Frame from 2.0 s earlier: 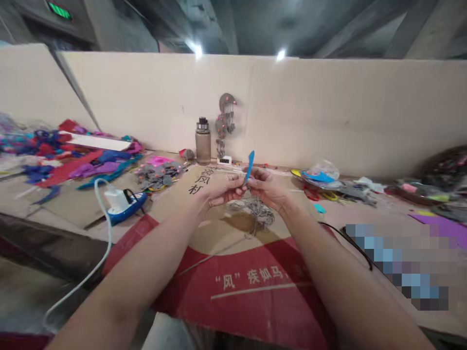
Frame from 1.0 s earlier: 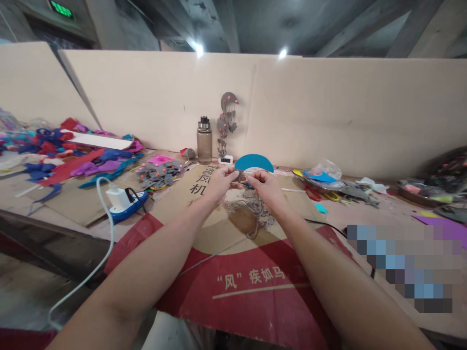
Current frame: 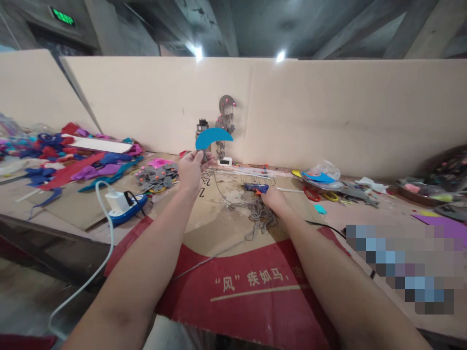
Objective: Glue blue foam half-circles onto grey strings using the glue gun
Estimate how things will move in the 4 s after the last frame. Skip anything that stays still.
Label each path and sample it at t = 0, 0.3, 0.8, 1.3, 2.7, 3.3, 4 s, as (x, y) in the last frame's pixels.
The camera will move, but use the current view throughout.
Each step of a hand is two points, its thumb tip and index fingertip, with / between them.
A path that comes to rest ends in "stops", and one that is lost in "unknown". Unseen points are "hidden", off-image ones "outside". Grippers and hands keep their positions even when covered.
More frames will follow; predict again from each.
blue foam crescent: (213, 135) (222, 143) (229, 156) (229, 156) (231, 155) (229, 152) (248, 159)
dark blue glue gun: (259, 189) (262, 181) (268, 158) (245, 167) (243, 169) (245, 169) (257, 188)
left hand: (203, 150)/(206, 153) (212, 156)/(213, 159) (219, 166)/(221, 169) (225, 167)/(226, 171) (225, 166)/(226, 170) (221, 163)/(223, 166) (235, 171)/(237, 172)
right hand: (259, 193)/(263, 192) (265, 187)/(265, 187) (262, 173)/(267, 168) (246, 179)/(248, 163) (246, 179)/(252, 162) (248, 178)/(253, 163) (256, 192)/(261, 196)

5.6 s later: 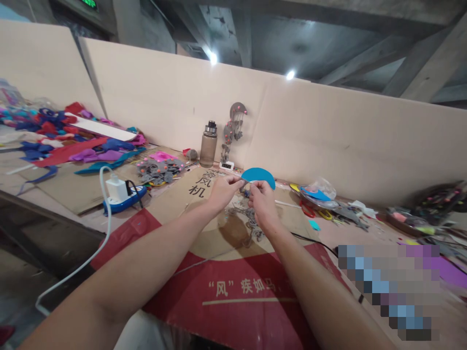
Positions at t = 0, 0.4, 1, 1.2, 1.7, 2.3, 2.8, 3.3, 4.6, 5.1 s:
blue foam crescent: (259, 175) (259, 176) (261, 175) (261, 175) (266, 174) (247, 174) (247, 165) (245, 167) (234, 158) (229, 158)
dark blue glue gun: (246, 193) (246, 193) (246, 193) (246, 193) (246, 193) (246, 193) (246, 193) (246, 193) (257, 198) (272, 174)
left hand: (244, 181)/(244, 188) (245, 182)/(244, 188) (247, 183)/(248, 187) (248, 184)/(248, 187) (251, 185)/(248, 190) (254, 192)/(251, 194) (247, 185)/(248, 188) (245, 186)/(244, 188) (238, 175)/(238, 178) (232, 175)/(234, 177)
right hand: (250, 183)/(252, 186) (252, 183)/(252, 186) (255, 181)/(253, 185) (256, 182)/(254, 185) (253, 182)/(256, 186) (250, 185)/(251, 180) (251, 184)/(251, 185) (249, 186)/(252, 187) (265, 205)/(265, 204) (267, 182)/(268, 180)

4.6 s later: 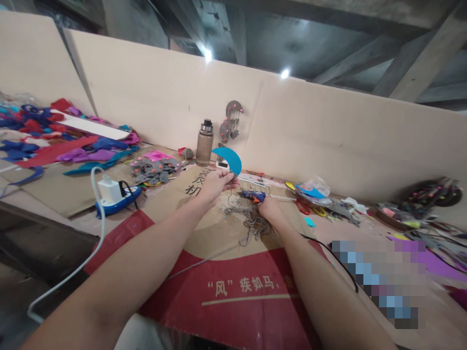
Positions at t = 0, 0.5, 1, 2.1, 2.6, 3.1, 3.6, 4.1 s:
blue foam crescent: (231, 157) (226, 157) (223, 155) (220, 153) (215, 151) (230, 156) (235, 156) (242, 158)
dark blue glue gun: (255, 196) (270, 173) hidden (250, 177) (251, 177) (250, 187) (250, 195) (250, 195)
left hand: (235, 174)/(235, 178) (229, 174)/(231, 176) (228, 172)/(229, 176) (226, 169)/(228, 173) (223, 167)/(225, 171) (235, 173)/(237, 176) (238, 175)/(238, 177) (240, 177)/(241, 178)
right hand: (261, 204)/(262, 203) (264, 180)/(265, 179) unknown

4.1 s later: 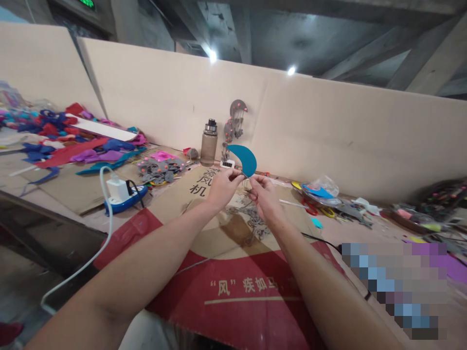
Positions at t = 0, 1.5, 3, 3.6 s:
blue foam crescent: (246, 157) (261, 176) (263, 174) (257, 163)
left hand: (244, 177)/(245, 178) (252, 182)/(253, 186) (251, 182)/(249, 185) (244, 175)/(242, 178)
right hand: (250, 178)/(253, 180) (253, 185)/(255, 182) (254, 180)/(253, 184) (244, 188)/(245, 192)

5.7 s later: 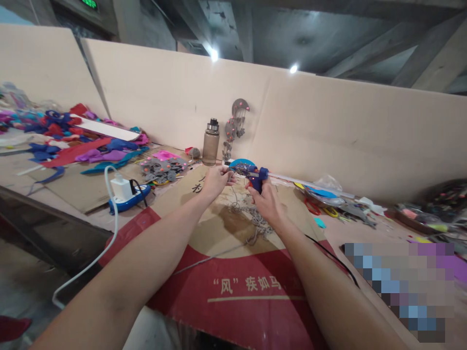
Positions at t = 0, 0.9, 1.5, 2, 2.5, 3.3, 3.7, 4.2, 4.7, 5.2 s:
blue foam crescent: (242, 162) (242, 161) (240, 161) (239, 159) (253, 165) (256, 166) (260, 173) (263, 175) stops
dark blue glue gun: (255, 176) (254, 176) (256, 176) (257, 176) (264, 185) (274, 201) (274, 201) hidden hidden hidden
left hand: (233, 173)/(234, 176) (233, 172)/(233, 175) (232, 170)/(232, 173) (229, 167)/(230, 171) (240, 174)/(241, 176) (242, 171)/(242, 173) (247, 180)/(248, 180) (250, 182)/(251, 182) stops

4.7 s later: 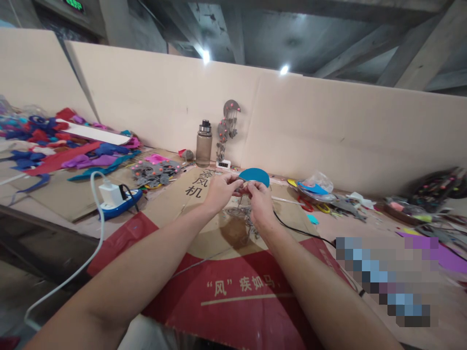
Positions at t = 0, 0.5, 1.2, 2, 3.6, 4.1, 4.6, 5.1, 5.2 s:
blue foam crescent: (255, 175) (256, 173) (258, 171) (243, 167) (227, 158) (228, 157) (219, 157) (214, 157) (214, 157)
dark blue glue gun: hidden hidden hidden hidden hidden hidden (260, 178) (258, 170) (263, 167)
left hand: (244, 182)/(245, 184) (245, 181)/(245, 183) (242, 180)/(240, 184) (248, 187)/(248, 190) (233, 174)/(234, 175) (233, 174)/(233, 175) (226, 173)/(227, 174) (221, 173)/(223, 175) (222, 173)/(223, 174)
right hand: (249, 182)/(249, 185) (249, 181)/(250, 186) (246, 177)/(250, 184) (247, 181)/(247, 180) (245, 189)/(242, 195) unknown

